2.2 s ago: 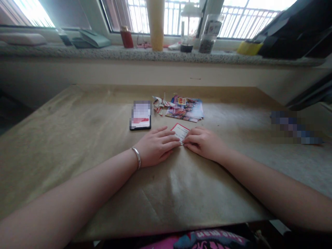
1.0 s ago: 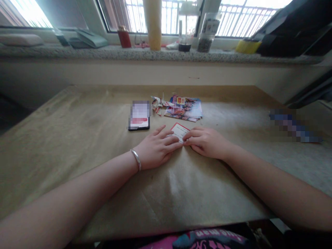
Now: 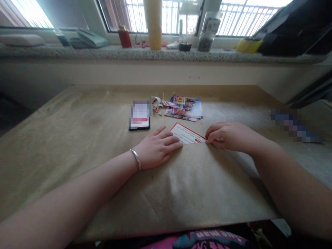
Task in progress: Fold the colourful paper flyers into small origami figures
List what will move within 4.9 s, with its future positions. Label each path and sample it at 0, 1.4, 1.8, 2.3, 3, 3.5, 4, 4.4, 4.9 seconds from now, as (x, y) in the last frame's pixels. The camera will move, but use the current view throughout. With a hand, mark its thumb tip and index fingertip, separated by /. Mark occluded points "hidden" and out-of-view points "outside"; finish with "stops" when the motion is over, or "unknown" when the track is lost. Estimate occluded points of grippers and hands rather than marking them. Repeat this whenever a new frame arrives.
left hand: (172, 153)/(183, 146) (172, 152)/(184, 146) (172, 151)/(185, 144) (170, 152)/(182, 144) (163, 150)/(176, 145) (159, 149)/(173, 145) (157, 145)/(171, 141) (157, 145)/(171, 141) (154, 143)/(167, 140)
right hand: (213, 141)/(208, 145) (196, 142)/(190, 143) (190, 143)/(185, 146) (190, 144)/(187, 146) (190, 145)/(186, 146) (191, 144)/(185, 146) stops

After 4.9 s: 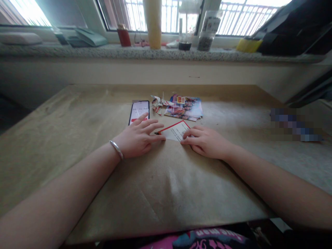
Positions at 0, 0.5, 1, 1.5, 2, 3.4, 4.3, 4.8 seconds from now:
left hand: (152, 143)/(166, 139) (150, 142)/(163, 140) (147, 141)/(158, 139) (146, 140)/(153, 140) (148, 139)/(150, 139) (144, 143)/(152, 144) (158, 138)/(159, 134) (158, 139)/(160, 131)
right hand: (191, 144)/(182, 145) (191, 144)/(182, 145) (192, 144)/(182, 145) (192, 145)/(183, 145) (191, 143)/(182, 144) (195, 142)/(190, 145) (197, 139)/(190, 131) (194, 135)/(189, 124)

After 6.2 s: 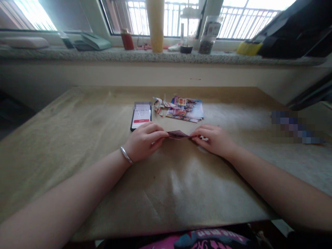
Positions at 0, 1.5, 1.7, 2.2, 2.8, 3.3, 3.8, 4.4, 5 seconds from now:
colourful square paper flyer with white back: (178, 135) (178, 136) (177, 138) (177, 140) (177, 138) (175, 138) (174, 135) (173, 132) (172, 132)
left hand: (164, 137)/(168, 136) (167, 149)/(171, 150) (168, 155)/(176, 148) (170, 157)/(179, 145) (170, 153)/(177, 144) (170, 159)/(176, 143) (171, 160)/(175, 145) (169, 144)/(168, 145) (166, 143)/(162, 146)
right hand: (194, 138)/(192, 138) (190, 140)/(184, 133) (191, 140)/(182, 135) (192, 148)/(183, 141) (196, 148)/(188, 145) (193, 146)/(188, 145) (193, 142)/(190, 144) (191, 144)/(187, 146) (189, 143)/(184, 144)

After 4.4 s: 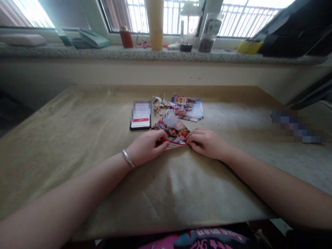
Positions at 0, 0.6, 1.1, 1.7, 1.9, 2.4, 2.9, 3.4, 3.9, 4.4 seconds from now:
left hand: (168, 143)/(167, 145) (165, 142)/(161, 145) (165, 141)/(160, 144) (165, 142)/(167, 144) (167, 153)/(169, 145) (166, 148)/(168, 142) (167, 148)/(168, 142) (167, 146)/(167, 142) (169, 146)/(168, 141) (172, 148)/(173, 141)
right hand: (191, 143)/(187, 146) (189, 143)/(184, 143) (188, 142)/(183, 143) (188, 142)/(181, 142) (188, 142)/(182, 142) (189, 141)/(182, 140) (189, 141)/(182, 140) (189, 142)/(183, 140) (188, 142)/(184, 140) (189, 140)/(185, 140)

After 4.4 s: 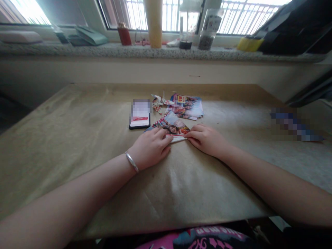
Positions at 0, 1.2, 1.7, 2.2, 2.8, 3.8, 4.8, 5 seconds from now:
left hand: (171, 147)/(172, 140) (173, 148)/(176, 140) (173, 150)/(179, 139) (174, 153)/(178, 140) (173, 153)/(178, 140) (172, 153)/(177, 140) (173, 154)/(178, 140) (173, 153)/(180, 141)
right hand: (188, 138)/(185, 138) (189, 138)/(186, 140) (188, 141)/(183, 141) (189, 141)/(185, 142) (195, 140)/(189, 141) (206, 135)/(197, 139) (192, 143)/(182, 143) (191, 143)/(180, 143)

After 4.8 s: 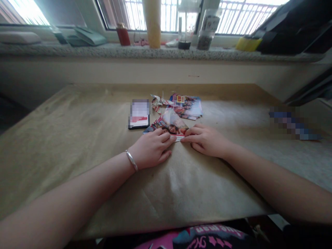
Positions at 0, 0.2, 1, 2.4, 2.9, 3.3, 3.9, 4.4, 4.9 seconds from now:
left hand: (172, 153)/(177, 140) (172, 152)/(179, 141) (171, 152)/(177, 143) (164, 145)/(173, 144) (161, 147)/(170, 145) (153, 146)/(167, 147) (148, 143)/(161, 149) (151, 143)/(159, 149) (155, 145)/(167, 147)

